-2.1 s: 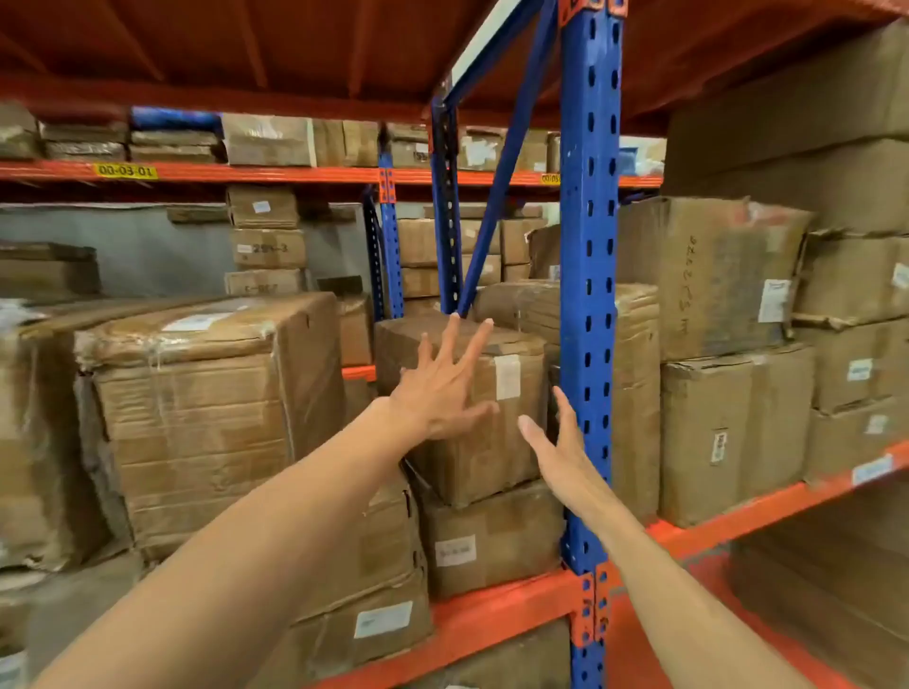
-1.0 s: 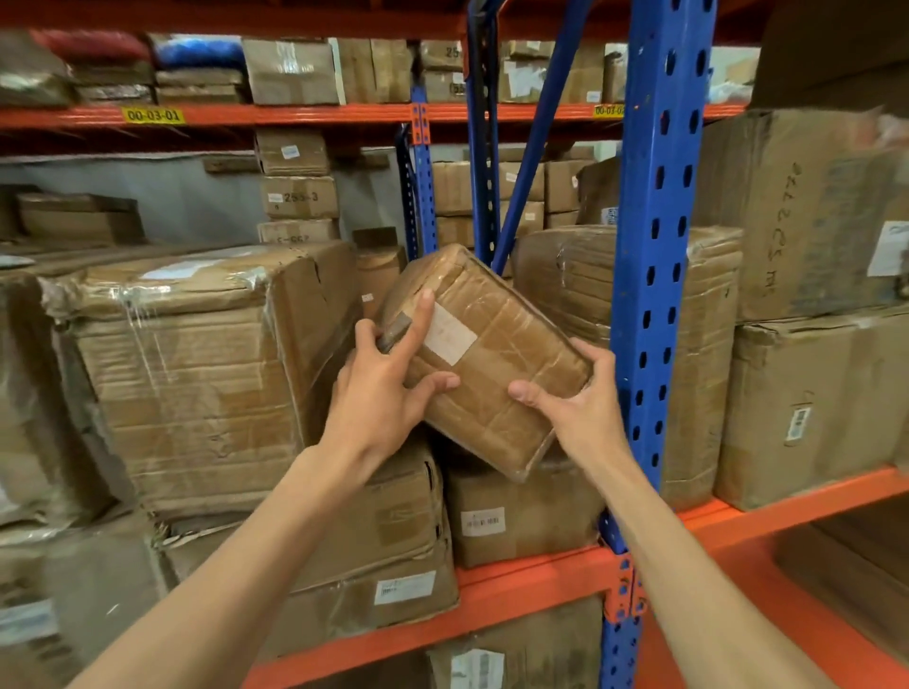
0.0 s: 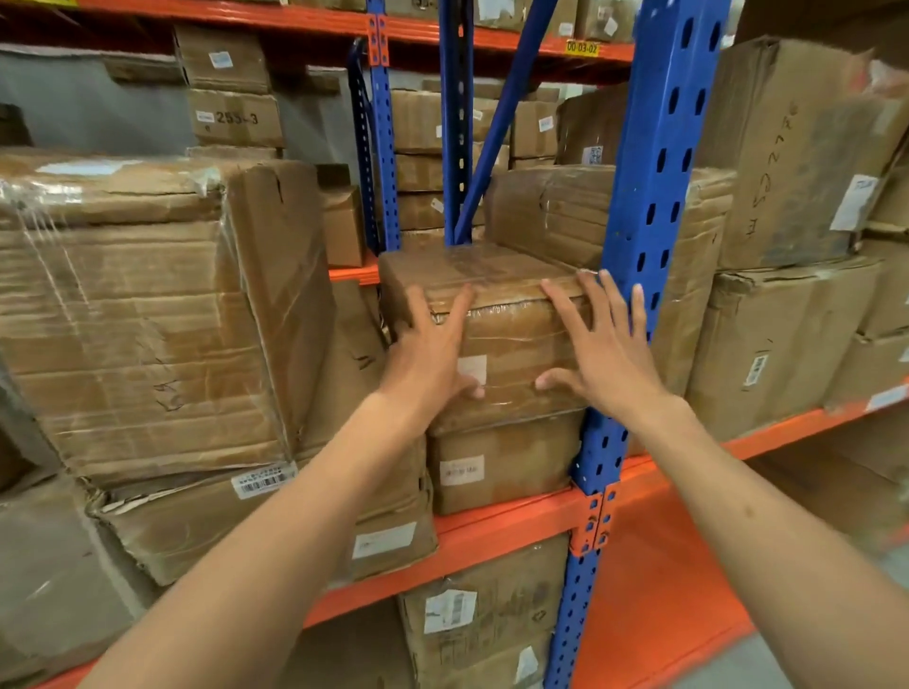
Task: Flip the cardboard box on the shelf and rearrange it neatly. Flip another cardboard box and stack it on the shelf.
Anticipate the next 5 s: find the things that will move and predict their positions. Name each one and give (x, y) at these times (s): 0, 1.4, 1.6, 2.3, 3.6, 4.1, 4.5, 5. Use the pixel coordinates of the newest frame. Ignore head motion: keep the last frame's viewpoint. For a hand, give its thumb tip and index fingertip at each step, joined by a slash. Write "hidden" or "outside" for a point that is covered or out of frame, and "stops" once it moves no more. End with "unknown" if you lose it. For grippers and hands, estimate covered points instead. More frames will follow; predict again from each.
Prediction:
small cardboard box with white label: (504, 345) (504, 363) stops
creased taped cardboard box: (163, 315) (232, 315) (300, 301) (466, 227) (511, 227) (531, 217) stops
cardboard box marked lebih: outside outside outside outside outside outside outside (1, 317)
left hand: (481, 391)/(469, 286) (230, 427)/(25, 316) (255, 408)/(99, 267) (398, 244)/(393, 136) (513, 248)/(476, 137) (317, 232)/(262, 101) outside outside
right hand: (533, 380)/(553, 277) (206, 262)/(178, 114) (319, 284)/(280, 58) (524, 202)/(548, 135) (540, 253)/(553, 169) (414, 219)/(430, 117) outside outside

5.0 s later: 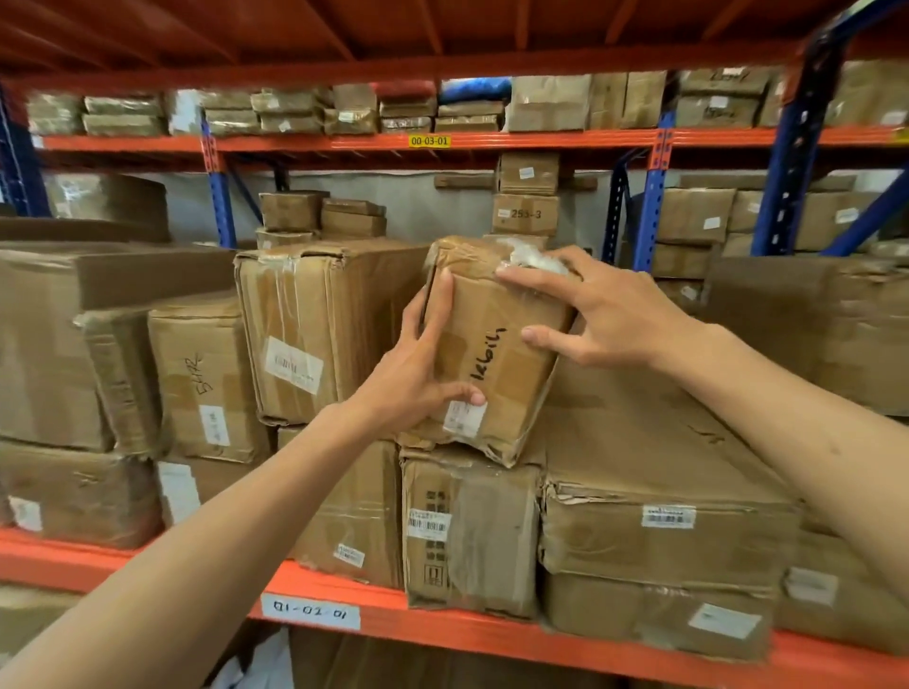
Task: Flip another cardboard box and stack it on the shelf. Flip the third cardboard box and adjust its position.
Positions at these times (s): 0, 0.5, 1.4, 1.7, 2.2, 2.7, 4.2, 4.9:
cardboard box marked lebih: (490, 352) (610, 386) (674, 392) (668, 395) (702, 411) (689, 400) stops
cardboard box with slanted barcode label: (320, 334) (320, 334) (320, 334) (320, 334) (320, 334) (320, 334) (319, 345) (386, 330)
left hand: (492, 394)/(443, 269) (563, 385)/(488, 263) (634, 387)/(643, 313) (669, 410)/(639, 331) (691, 420)/(666, 355) (667, 413)/(644, 350) (305, 410)/(247, 286) (345, 376)/(315, 279)
right hand: (523, 331)/(497, 265) (650, 420)/(688, 284) (753, 409)/(779, 320) (739, 446)/(740, 334) (773, 461)/(790, 353) (762, 451)/(766, 347) (274, 291)/(261, 215) (391, 314)/(386, 204)

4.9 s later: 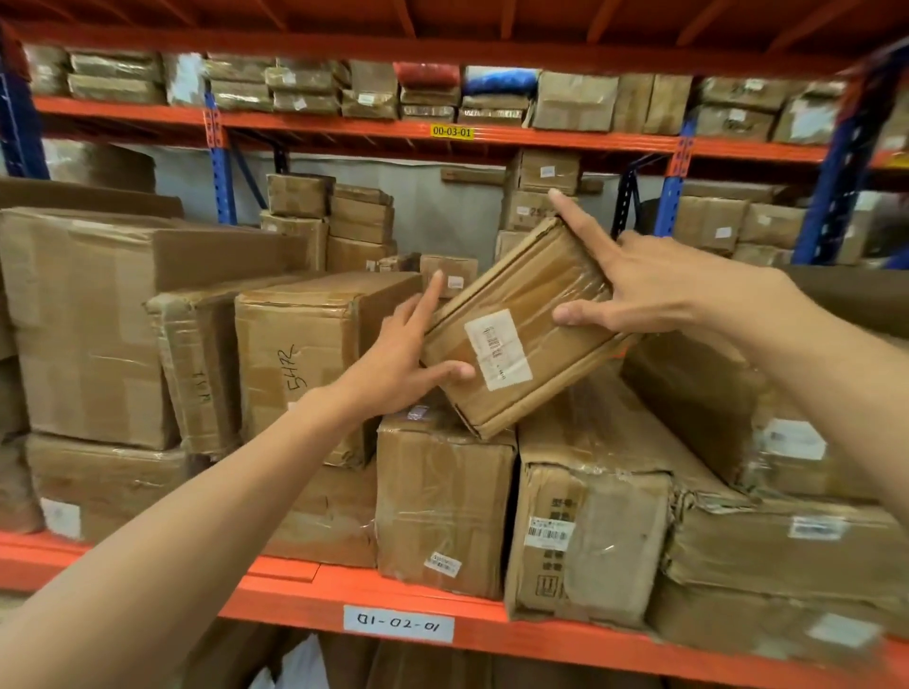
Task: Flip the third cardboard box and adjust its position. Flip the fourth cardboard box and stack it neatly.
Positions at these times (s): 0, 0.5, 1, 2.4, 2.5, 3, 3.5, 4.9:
cardboard box with slanted barcode label: (525, 327) (558, 382) (593, 350) (635, 356) (634, 354) (635, 332) stops
cardboard box marked 5472: (315, 362) (315, 362) (315, 362) (315, 362) (315, 362) (315, 362) (315, 362) (347, 367)
left hand: (477, 375)/(444, 268) (532, 380)/(507, 303) (619, 317)/(655, 242) (658, 371)/(675, 254) (658, 371)/(675, 254) (613, 411)/(605, 261) (378, 408)/(306, 283) (319, 403)/(291, 360)
right hand: (547, 310)/(553, 190) (591, 386)/(604, 307) (671, 361)/(686, 351) (710, 353)/(709, 251) (709, 354)/(708, 252) (696, 346)/(716, 238) (441, 361)/(437, 276) (349, 355)/(284, 268)

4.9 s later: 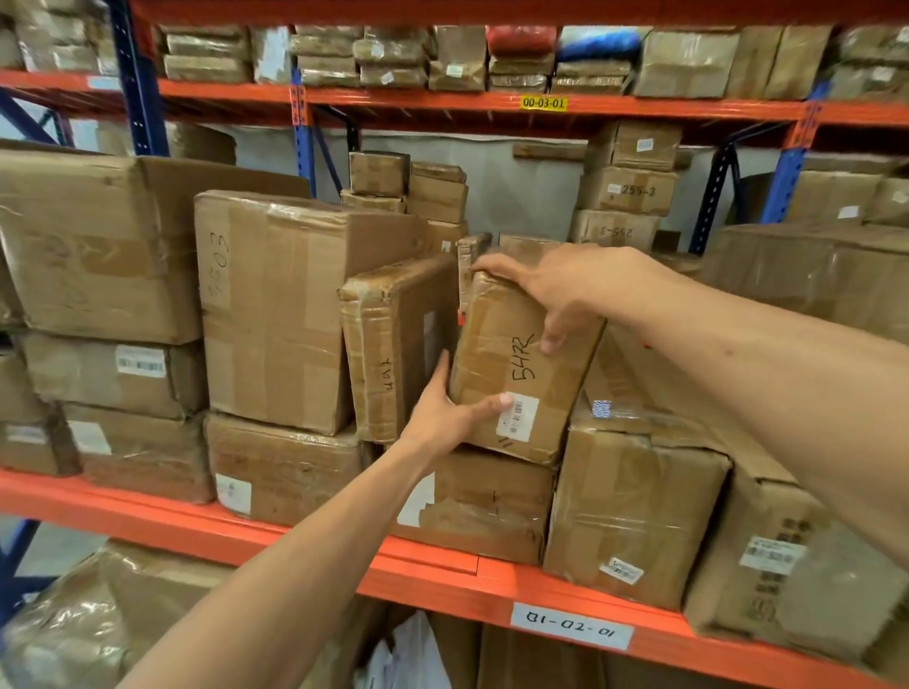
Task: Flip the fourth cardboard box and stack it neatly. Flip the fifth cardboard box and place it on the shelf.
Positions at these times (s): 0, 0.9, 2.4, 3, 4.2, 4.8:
cardboard box marked 5472: (528, 362) (652, 357) (682, 370) stops
thin flat cardboard box: (395, 344) (395, 344) (395, 344) (398, 348) (477, 355) (463, 362)
left hand: (515, 401)/(456, 351) (603, 349)/(631, 289) (614, 418)/(600, 308) (381, 406)/(337, 307) (465, 427)/(453, 334) (443, 382)/(431, 355)
right hand: (542, 350)/(474, 256) (693, 361)/(721, 288) (752, 408)/(765, 318) (450, 381)/(452, 301) (480, 398)/(527, 304) (464, 368)/(511, 309)

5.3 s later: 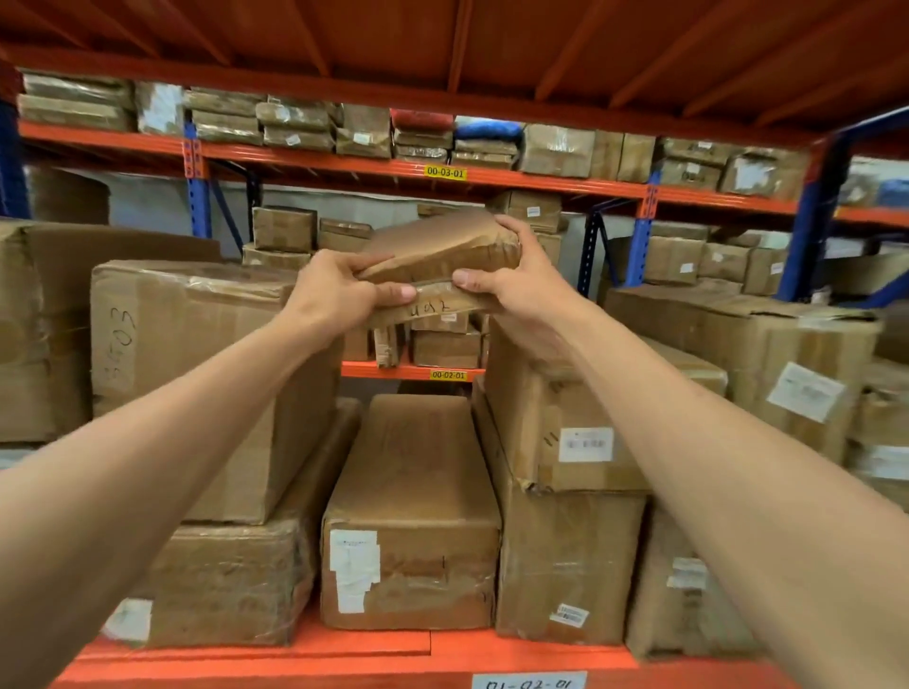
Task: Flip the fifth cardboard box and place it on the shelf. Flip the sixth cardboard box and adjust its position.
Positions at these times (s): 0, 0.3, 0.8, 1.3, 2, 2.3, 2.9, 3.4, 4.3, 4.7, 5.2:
thin flat cardboard box: (438, 270) (606, 277) (648, 331) (639, 332) (576, 324) stops
cardboard box marked 3503: (213, 391) (213, 391) (213, 391) (213, 391) (213, 391) (200, 394) (249, 381) (331, 394) (386, 427) (378, 435) (310, 428)
left hand: (417, 292)/(391, 264) (584, 272)/(551, 244) (635, 342)/(600, 308) (634, 350)/(590, 297) (286, 375)/(149, 307) (209, 401)/(79, 331) (279, 389)/(186, 281) (262, 417)/(250, 336) (348, 446)/(344, 361) (329, 431)/(318, 355) (32, 406)/outside
right hand: (454, 279)/(493, 219) (616, 278)/(639, 254) (673, 336)/(685, 308) (675, 339)/(694, 313) (359, 300)/(376, 234) (216, 332)/(214, 251) (275, 359)/(245, 235) (373, 396)/(362, 278) (453, 465)/(503, 377) (415, 384)/(445, 325) (89, 325)/(171, 247)

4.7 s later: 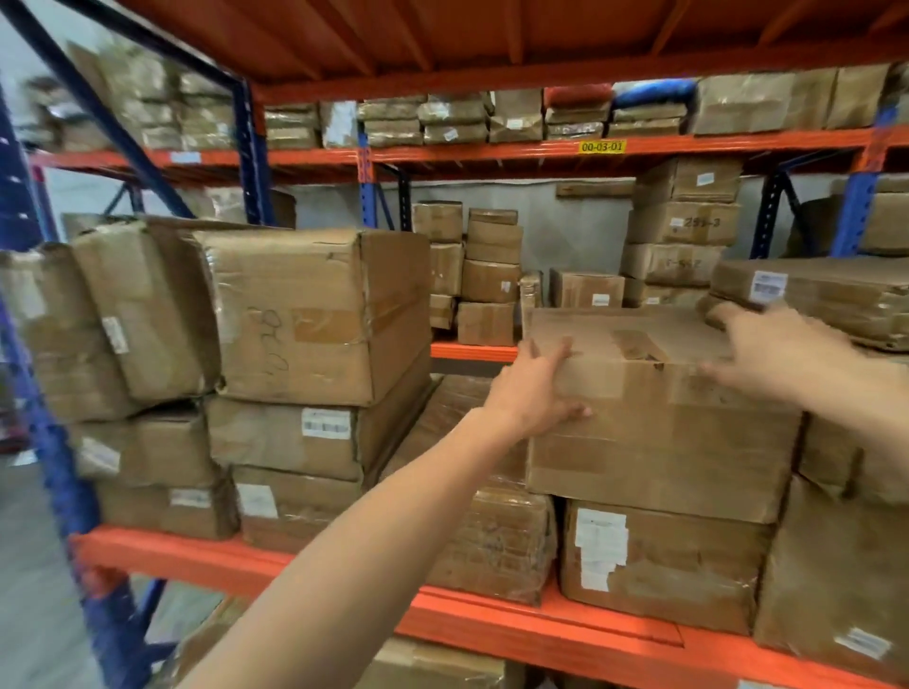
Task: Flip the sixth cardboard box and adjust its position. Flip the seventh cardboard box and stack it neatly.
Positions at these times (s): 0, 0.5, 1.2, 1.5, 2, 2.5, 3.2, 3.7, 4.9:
cardboard box marked 3503: (660, 419) (604, 408) stops
cardboard box marked 1028: (313, 315) (313, 315) (311, 321) (324, 321) (412, 323) (441, 359) (436, 388) (429, 395) (404, 399)
left hand: (591, 412)/(567, 338) (366, 378)/(275, 332) (307, 387)/(208, 301) (312, 385)/(205, 307) (362, 365)/(339, 282) (386, 361)/(401, 283) (405, 390)/(421, 301) (408, 397)/(421, 324) (197, 345)/(123, 331)
right hand: (687, 368)/(711, 307) (432, 311)/(462, 241) (301, 328)/(263, 225) (318, 322)/(296, 236) (418, 352)/(441, 277) (439, 412)/(496, 360) (435, 393)/(460, 301) (434, 408)/(462, 327) (254, 305)/(278, 234)

